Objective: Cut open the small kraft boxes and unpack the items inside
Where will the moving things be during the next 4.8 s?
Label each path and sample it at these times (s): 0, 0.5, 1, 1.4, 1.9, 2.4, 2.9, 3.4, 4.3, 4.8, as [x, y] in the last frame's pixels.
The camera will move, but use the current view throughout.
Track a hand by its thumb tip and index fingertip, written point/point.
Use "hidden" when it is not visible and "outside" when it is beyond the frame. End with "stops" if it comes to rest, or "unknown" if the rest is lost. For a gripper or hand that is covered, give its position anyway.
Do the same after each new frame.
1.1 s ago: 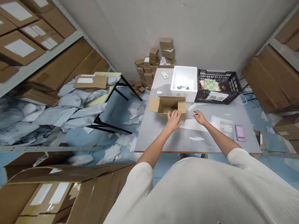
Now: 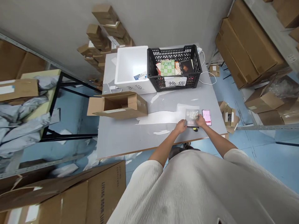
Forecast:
black printed product box: [192, 118] [184, 117] [164, 125] [163, 128] [163, 129] [164, 128] [164, 128] [165, 126] stops
translucent white wrapping bag: [188, 114] [181, 114] [162, 122] [162, 122] [162, 122] [163, 120] [163, 121] [175, 118] [173, 119] [174, 114]
left hand: [186, 125]/[187, 121] [181, 124]/[180, 118] [162, 131]/[161, 125] [158, 134]/[158, 129] [156, 136]/[157, 130] [155, 136]/[156, 129] [158, 135]/[159, 129] [166, 130]/[168, 125] [170, 133]/[175, 127] [170, 130]/[172, 126]
right hand: [195, 120]/[196, 116] [188, 117]/[189, 114] [168, 124]/[170, 121] [168, 125]/[169, 123] [163, 127]/[163, 127] [161, 131]/[165, 127] [163, 128]/[163, 128] [181, 121]/[180, 119] [175, 126]/[174, 125] [182, 116]/[180, 116]

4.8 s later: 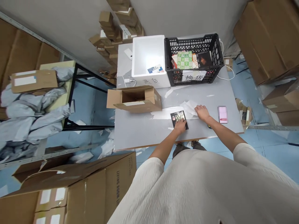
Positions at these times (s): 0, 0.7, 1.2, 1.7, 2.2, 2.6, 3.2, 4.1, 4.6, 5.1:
translucent white wrapping bag: [190, 109] [189, 111] [177, 104] [146, 94] [141, 97] [138, 98] [134, 99] stops
left hand: [185, 125]/[187, 121] [189, 114]/[189, 108] [174, 108]/[177, 103] [140, 101]/[143, 96] [132, 102]/[135, 98] [135, 100]/[140, 96] [172, 120]/[174, 116] [178, 122]/[177, 115] [181, 125]/[180, 120] [176, 123]/[176, 119]
right hand: [198, 112]/[195, 111] [193, 112]/[188, 111] [177, 109]/[174, 102] [142, 100]/[141, 98] [139, 97]/[137, 95] [144, 93]/[144, 91] [187, 116]/[186, 114] [189, 123]/[189, 119] [190, 121]/[190, 117] unknown

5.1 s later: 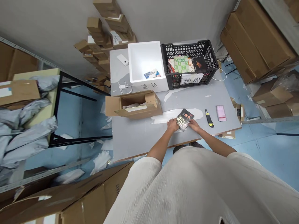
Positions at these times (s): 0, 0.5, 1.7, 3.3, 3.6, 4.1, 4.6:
black printed product box: [185, 119] [185, 120] [177, 122] [177, 121] [178, 122] [180, 117] [186, 97]
left hand: [178, 125]/[177, 121] [185, 131]/[184, 124] [174, 126]/[172, 124] [175, 127]/[172, 125] [178, 127]/[176, 126] [179, 123]/[177, 121] [184, 105]/[180, 103]

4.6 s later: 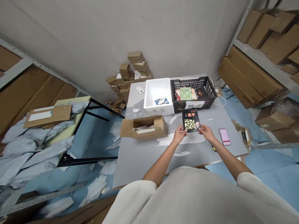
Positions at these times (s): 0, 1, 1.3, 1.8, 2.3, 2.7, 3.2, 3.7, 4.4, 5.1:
small kraft box with opened flaps: [146, 128] [146, 128] [146, 128] [145, 128] [151, 127] [154, 128] [156, 128] [157, 126] [176, 122] [237, 125]
black printed product box: [191, 121] [193, 94] stops
left hand: [189, 128]/[185, 126] [191, 110]/[188, 109] [187, 113]/[185, 111] [162, 125]/[160, 120] [133, 134]/[125, 132] [136, 134]/[132, 134] [138, 137]/[134, 134] [143, 138]/[140, 132] [164, 133]/[160, 125] [231, 135]/[230, 123]
right hand: [197, 128]/[198, 126] [197, 108]/[198, 107] [194, 112]/[194, 111] [177, 123]/[177, 122] [159, 129]/[164, 123] [161, 130]/[165, 127] [164, 130]/[168, 120] [165, 130]/[165, 128] [187, 130]/[187, 124] [264, 144]/[265, 138]

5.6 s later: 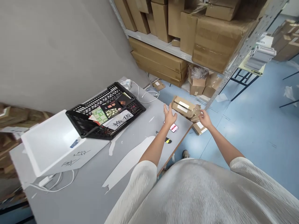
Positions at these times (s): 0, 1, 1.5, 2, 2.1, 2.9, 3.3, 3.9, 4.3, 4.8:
left hand: [176, 114]/[170, 104] [156, 137]/[152, 130] [138, 164]/[133, 156] [108, 220]/[98, 213] outside outside outside outside outside outside
right hand: [198, 115]/[198, 110] [173, 127]/[171, 127] [156, 147]/[153, 146] [125, 190]/[123, 189] [115, 202]/[113, 202] outside outside outside outside outside

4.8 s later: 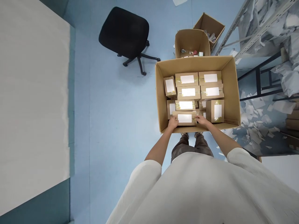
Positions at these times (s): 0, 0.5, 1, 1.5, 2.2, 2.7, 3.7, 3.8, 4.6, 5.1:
sealed kraft box with white label: [185, 118] [185, 118] [203, 108] [256, 129] [274, 168] [281, 178] [280, 177] [282, 181] [291, 186] [291, 186]
left hand: [178, 121]/[178, 119] [177, 121]/[176, 118] [189, 111]/[189, 105] [245, 131]/[251, 126] [284, 169]/[289, 171] [298, 180]/outside [295, 182]/outside [292, 179]/[297, 178] [222, 131]/[225, 127] [199, 120]/[200, 116]
right hand: [194, 119]/[194, 119] [193, 117]/[195, 118] [218, 113]/[219, 114] [283, 152]/[280, 149] outside/[296, 196] outside outside outside [242, 140]/[239, 136] [218, 118]/[215, 116]

